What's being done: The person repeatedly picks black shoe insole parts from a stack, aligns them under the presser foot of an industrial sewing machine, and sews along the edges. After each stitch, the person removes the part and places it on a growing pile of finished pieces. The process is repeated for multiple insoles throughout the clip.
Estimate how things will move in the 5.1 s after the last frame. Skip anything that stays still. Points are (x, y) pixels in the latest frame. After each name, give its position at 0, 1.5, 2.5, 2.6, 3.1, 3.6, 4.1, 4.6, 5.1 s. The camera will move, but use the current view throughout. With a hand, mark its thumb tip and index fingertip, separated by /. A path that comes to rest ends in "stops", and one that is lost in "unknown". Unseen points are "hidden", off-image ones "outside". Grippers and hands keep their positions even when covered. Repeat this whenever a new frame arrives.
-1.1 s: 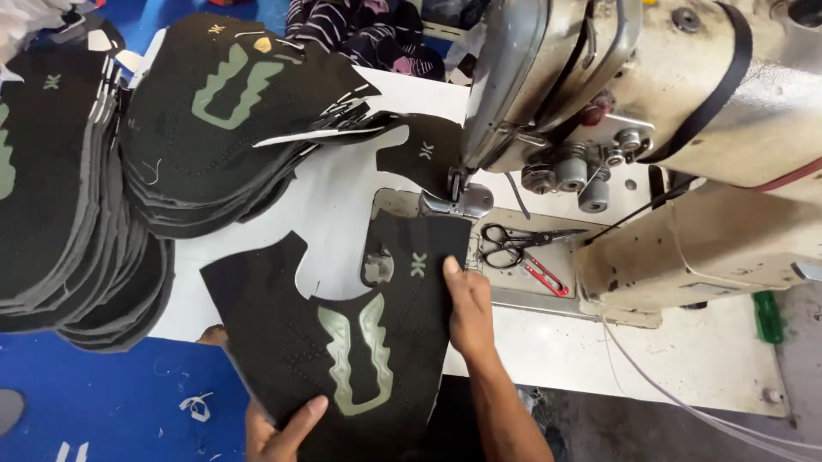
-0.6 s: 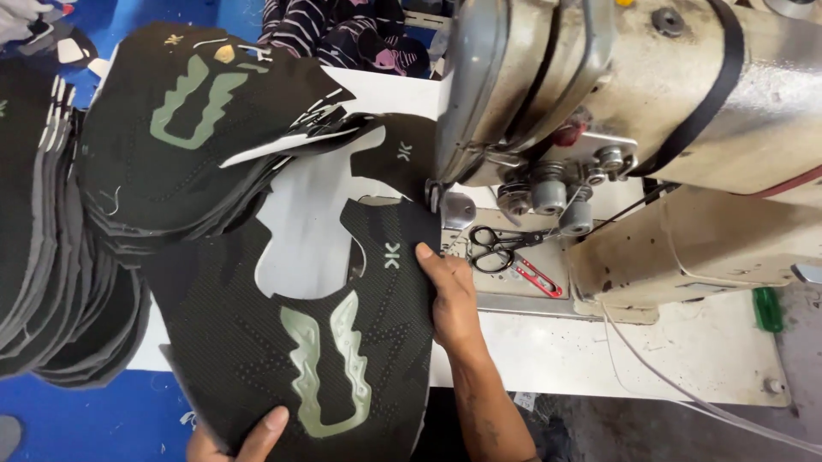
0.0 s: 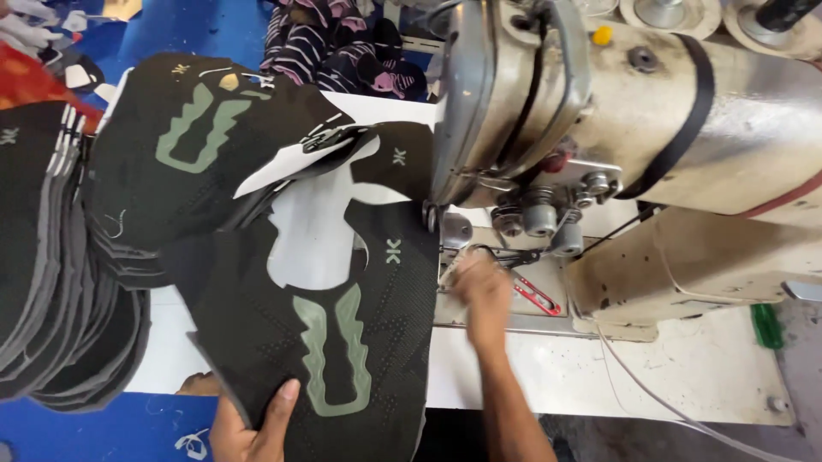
black shoe part with green pattern: (331, 336) (340, 258) (360, 150) (356, 147) (306, 144) (264, 263) (346, 297) (344, 253) (363, 215)
left hand: (291, 387)/(267, 352) (300, 298)/(275, 271) (321, 183)/(291, 152) (322, 180)/(292, 150) (312, 211)/(293, 191) (354, 306)/(356, 308) (342, 322)/(356, 312) (367, 321)/(352, 297) (372, 257)/(356, 233)
right hand: (475, 253)/(458, 277) (426, 280)/(422, 297) (417, 277)/(417, 299) (417, 274)/(415, 296) (430, 254)/(419, 275) (419, 254)/(416, 278) stops

